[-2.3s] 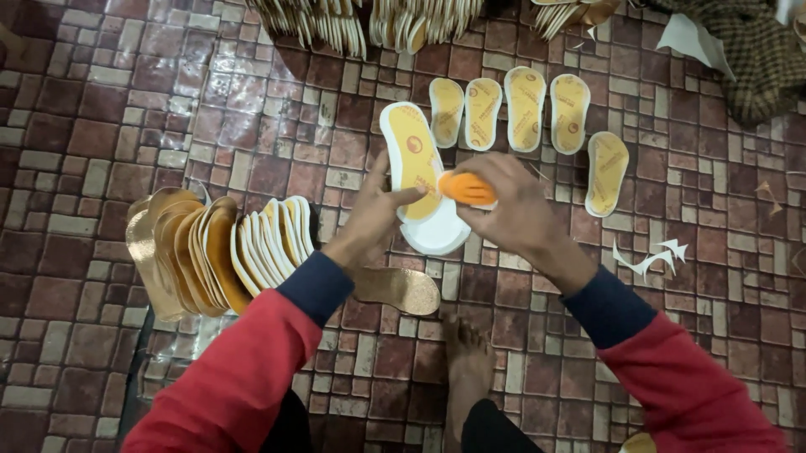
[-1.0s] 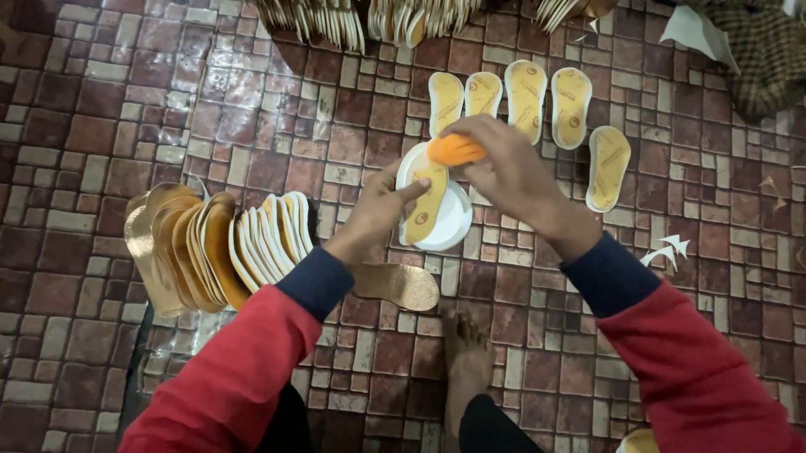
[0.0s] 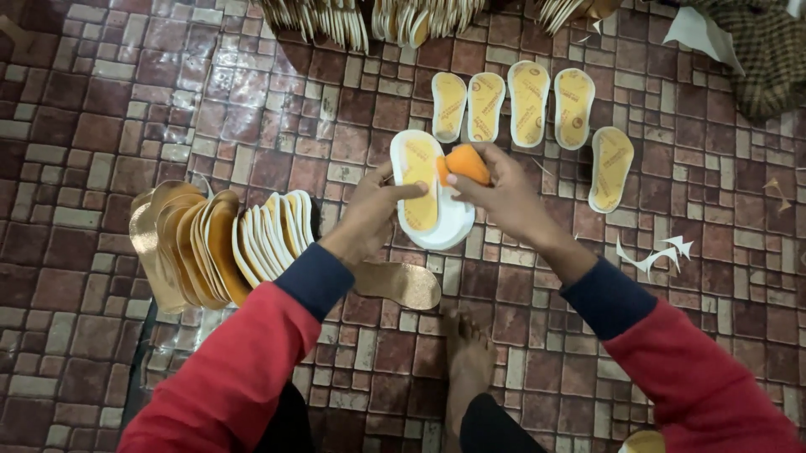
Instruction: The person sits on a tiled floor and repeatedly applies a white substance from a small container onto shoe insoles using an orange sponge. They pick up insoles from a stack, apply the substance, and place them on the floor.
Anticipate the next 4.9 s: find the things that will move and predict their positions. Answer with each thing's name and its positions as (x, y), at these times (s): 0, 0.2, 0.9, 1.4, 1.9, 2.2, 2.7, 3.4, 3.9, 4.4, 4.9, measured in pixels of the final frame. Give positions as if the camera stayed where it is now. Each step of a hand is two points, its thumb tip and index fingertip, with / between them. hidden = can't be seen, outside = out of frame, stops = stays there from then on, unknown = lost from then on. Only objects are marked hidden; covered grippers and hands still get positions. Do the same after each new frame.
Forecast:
orange sponge: (463, 165) (459, 161) (460, 186) (461, 159) (451, 154) (441, 202) (448, 203) (475, 161) (468, 145) (466, 165) (447, 199)
small yellow insole with white rim: (418, 182) (414, 176) (403, 160) (404, 183) (413, 187) (398, 172) (391, 168) (411, 61) (418, 47) (380, 97) (380, 97)
yellow insole with gold back: (395, 284) (395, 284) (395, 284) (395, 284) (395, 284) (395, 284) (395, 284) (395, 284) (395, 284) (398, 282) (389, 305)
left hand: (428, 188)/(420, 164) (426, 183)/(420, 159) (420, 182)/(402, 151) (422, 167)/(410, 164) (427, 185)/(426, 159) (409, 166)/(406, 145) (393, 158)/(384, 145) (391, 138)/(380, 124) (399, 145)/(391, 128) (379, 284)/(381, 265) (373, 291)/(376, 267)
right hand: (449, 181)/(456, 151) (455, 180)/(455, 146) (456, 200)/(454, 176) (446, 175)/(454, 148) (448, 166)/(438, 140) (444, 214)/(428, 193) (447, 217)/(435, 188) (469, 177)/(465, 149) (466, 159)/(463, 134) (457, 178)/(460, 154) (445, 211)/(444, 188)

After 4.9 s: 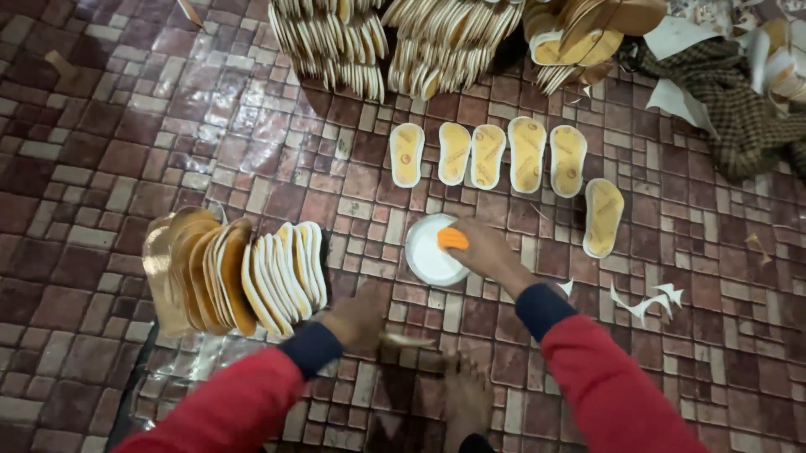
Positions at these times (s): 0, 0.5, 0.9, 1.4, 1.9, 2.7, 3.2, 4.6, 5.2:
orange sponge: (452, 239) (472, 251) (488, 220) (455, 232) (449, 245) (437, 207) (457, 244) (453, 244) (462, 188)
yellow insole with gold back: (393, 340) (380, 214) (411, 211) (418, 198) (418, 196) (425, 245) (411, 226) (414, 180) (417, 226)
left hand: (376, 326)/(380, 301) (395, 238)/(389, 241) (424, 229)/(422, 219) (426, 219)/(424, 195) (425, 220)/(423, 196) (433, 221)/(436, 198) (415, 198)/(410, 190) (426, 202)/(419, 190) (432, 205)/(426, 199)
right hand: (450, 250)/(449, 228) (470, 263)/(466, 240) (477, 236)/(489, 210) (446, 248)/(446, 221) (440, 263)/(442, 232) (438, 219)/(421, 190) (459, 253)/(444, 233) (442, 264)/(441, 232) (452, 204)/(455, 176)

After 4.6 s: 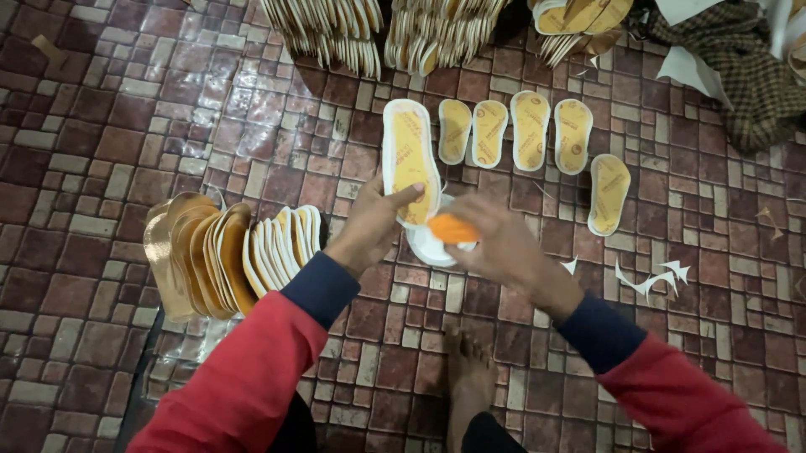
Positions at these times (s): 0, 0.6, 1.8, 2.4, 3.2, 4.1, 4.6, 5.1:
orange sponge: (453, 228) (461, 169) (443, 197) (412, 140) (411, 141) (452, 196) (456, 231) (497, 238)
small yellow insole with white rim: (402, 125) (402, 125) (402, 125) (415, 94) (436, 65) (417, 129) stops
yellow insole with gold back: (411, 162) (413, 210) (411, 174) (378, 95) (383, 111) (373, 134) stops
large yellow insole with white rim: hidden hidden hidden hidden hidden (321, 264) (391, 231) (410, 218)
left hand: (424, 185)/(417, 173) (431, 188)/(425, 182) (421, 193)/(408, 174) (372, 139)/(353, 118) (368, 153)/(351, 133) (335, 241)/(333, 242) (389, 206)/(378, 211) (423, 214)/(413, 213)
right hand: (443, 248)/(441, 215) (451, 187)/(454, 158) (434, 204)/(429, 193) (403, 148)/(413, 133) (407, 152)/(409, 128) (450, 210)/(448, 187) (456, 242)/(453, 223) (493, 258)/(494, 230)

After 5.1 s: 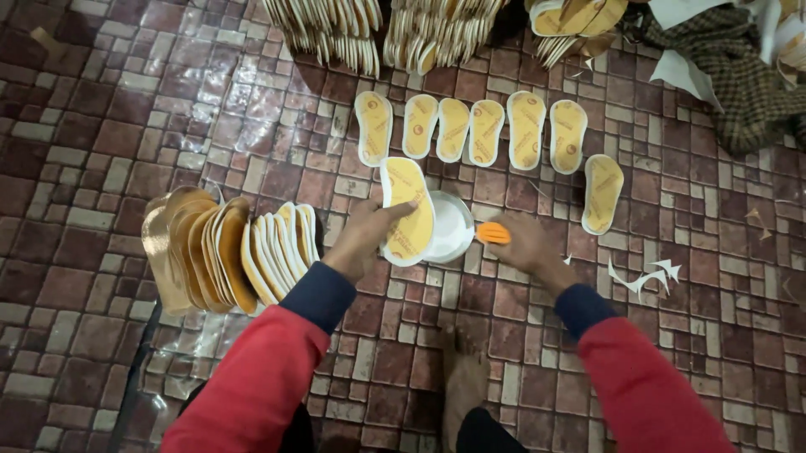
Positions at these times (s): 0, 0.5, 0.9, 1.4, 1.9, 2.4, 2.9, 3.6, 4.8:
orange sponge: (492, 233) (466, 182) (468, 179) (455, 211) (472, 181) (442, 170) (444, 225) (454, 161) (450, 165)
large yellow insole with white rim: (407, 210) (416, 177) (418, 170) (400, 159) (400, 189) (415, 210) (399, 196) (410, 161) (395, 198)
left hand: (420, 205)/(410, 206) (433, 198)/(428, 177) (439, 195)/(431, 170) (421, 179)/(409, 155) (412, 184)/(382, 152) (431, 197)/(429, 179) (400, 165)/(395, 156) (422, 186)/(417, 163) (418, 174)/(407, 165)
right hand: (488, 252)/(489, 225) (459, 194)/(455, 170) (460, 192)/(454, 169) (449, 230)/(443, 201) (459, 193)/(465, 173) (449, 179)/(429, 158) (449, 239)/(430, 215) (445, 179)/(449, 152) (435, 184)/(445, 160)

